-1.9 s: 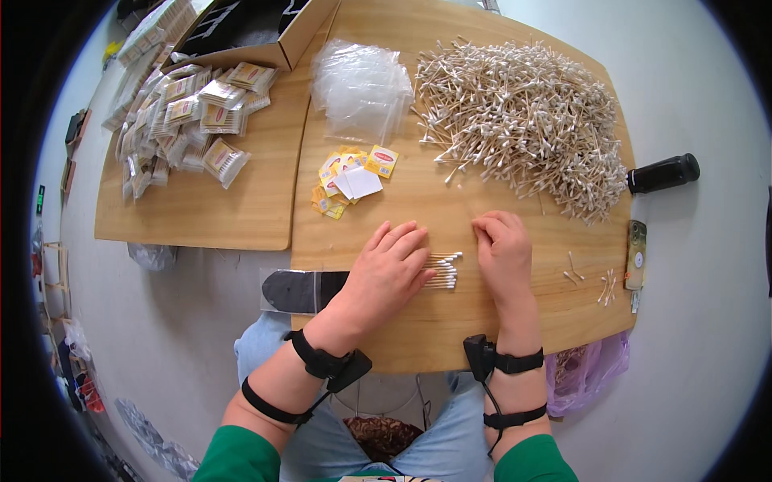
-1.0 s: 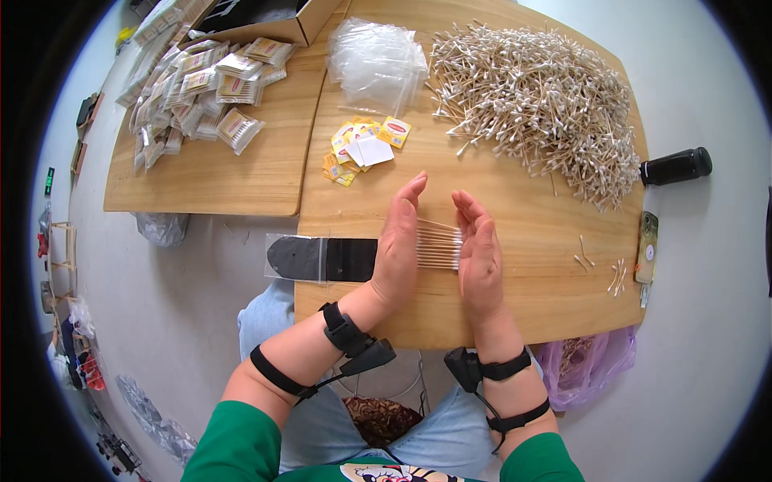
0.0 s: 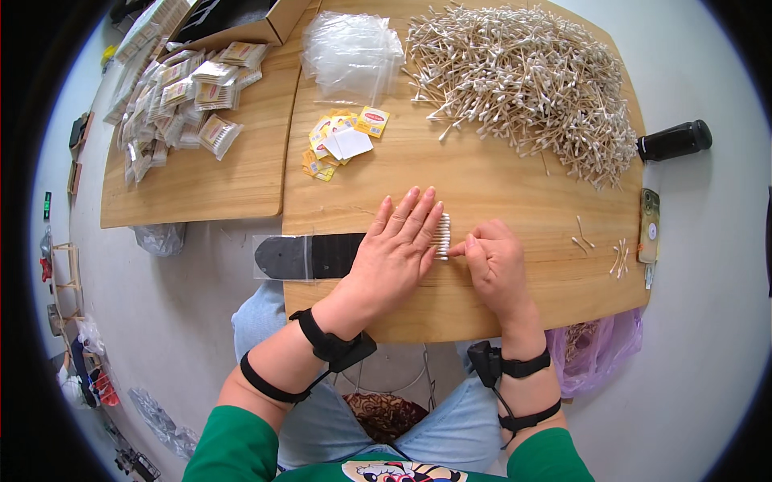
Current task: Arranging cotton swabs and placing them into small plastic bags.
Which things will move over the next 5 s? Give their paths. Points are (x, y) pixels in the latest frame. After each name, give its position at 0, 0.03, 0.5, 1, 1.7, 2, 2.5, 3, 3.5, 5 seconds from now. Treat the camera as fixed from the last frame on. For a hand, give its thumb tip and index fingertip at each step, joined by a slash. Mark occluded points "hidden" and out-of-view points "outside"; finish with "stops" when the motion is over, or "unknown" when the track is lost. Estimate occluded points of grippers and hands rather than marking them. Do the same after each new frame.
row of cotton swabs: (429, 237) (430, 237) (428, 239) (429, 239) (428, 238) (428, 238) (429, 238) (434, 240) (432, 229) (337, 258)
right hand: (471, 239)/(456, 250) (471, 239)/(455, 250) (469, 235)/(457, 247) (471, 230)/(457, 241) (472, 226)/(458, 237) (470, 222)/(458, 232) (456, 230)/(454, 210) (441, 249)/(446, 206) (441, 236)/(447, 196) (379, 257)/(372, 218)

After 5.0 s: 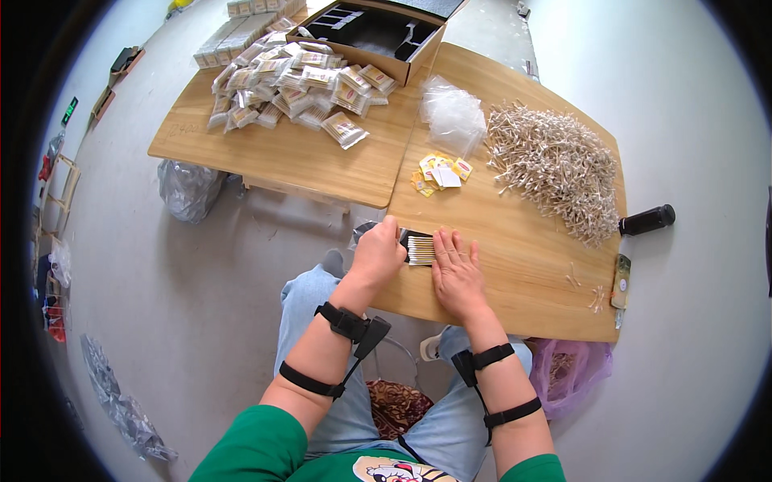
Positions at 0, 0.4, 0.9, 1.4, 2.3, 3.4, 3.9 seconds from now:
row of cotton swabs: (422, 251) (410, 242) (394, 240) stops
yellow label card: (462, 167) (462, 167) (462, 167) (462, 167) (462, 167) (470, 200) (424, 248)
left hand: (397, 241)/(392, 233) (397, 239)/(390, 235) (380, 218)/(366, 218) (376, 218)/(366, 219) (386, 224)/(369, 219) (394, 226)/(373, 220) (398, 227)/(375, 221)
right hand: (437, 264)/(441, 234) (418, 258)/(425, 227) (398, 260)/(417, 230) (399, 280)/(430, 249) (447, 206)/(458, 183) (480, 202)/(477, 202) (429, 243)/(435, 235)

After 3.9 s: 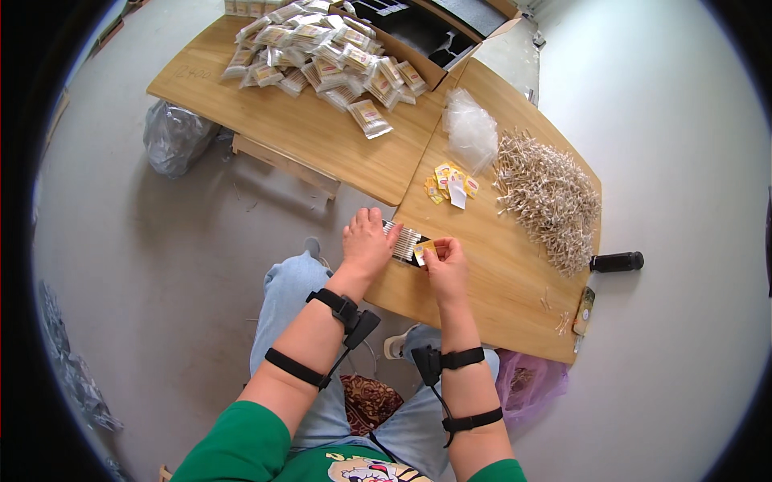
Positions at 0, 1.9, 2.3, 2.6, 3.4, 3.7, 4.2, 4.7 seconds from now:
yellow label card: (425, 252) hidden (403, 240) stops
loose clump of cotton swabs: hidden (533, 201) (523, 219) (520, 227) (532, 233) stops
pair of cotton swabs: hidden hidden hidden hidden (487, 248) (487, 248) (487, 248) (475, 260)
left hand: (398, 226)/(376, 215) (406, 228)/(390, 204) (461, 253)/(465, 232) (465, 252)/(480, 231) (460, 251)/(466, 247) (458, 250)/(465, 249) (467, 239)/(471, 235) (461, 260)/(464, 252)
right hand: (425, 247)/(432, 241) (507, 212)/(530, 192) (490, 242)/(504, 229) (487, 264)/(493, 251) (498, 268)/(508, 257) (506, 263)/(511, 260) (492, 267)/(496, 261) (478, 278)/(485, 274)

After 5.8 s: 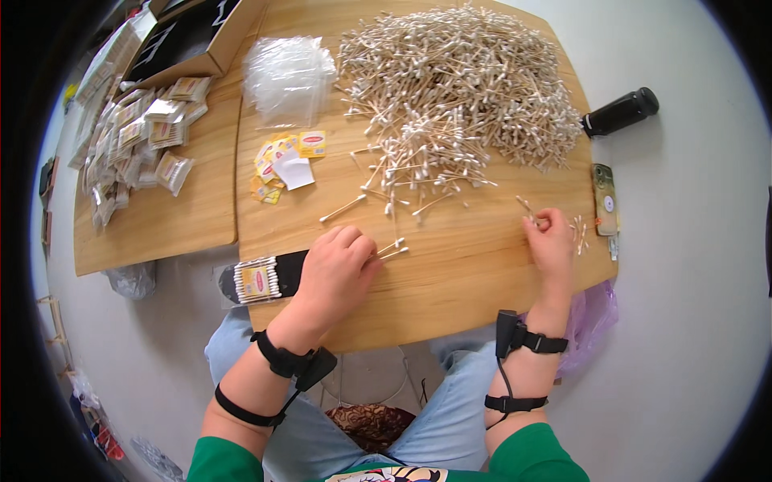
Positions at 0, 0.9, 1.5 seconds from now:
pair of cotton swabs: (386, 251) (373, 271) (373, 271)
single cotton swab: (343, 208) (343, 208) (356, 218)
single cotton swab: (530, 212) (554, 223) (554, 223)
left hand: (374, 262)/(368, 256) (353, 246)/(346, 237) (346, 228)/(337, 223)
right hand: (532, 219)/(540, 221) (388, 250)/(403, 243) (564, 226)/(568, 230)

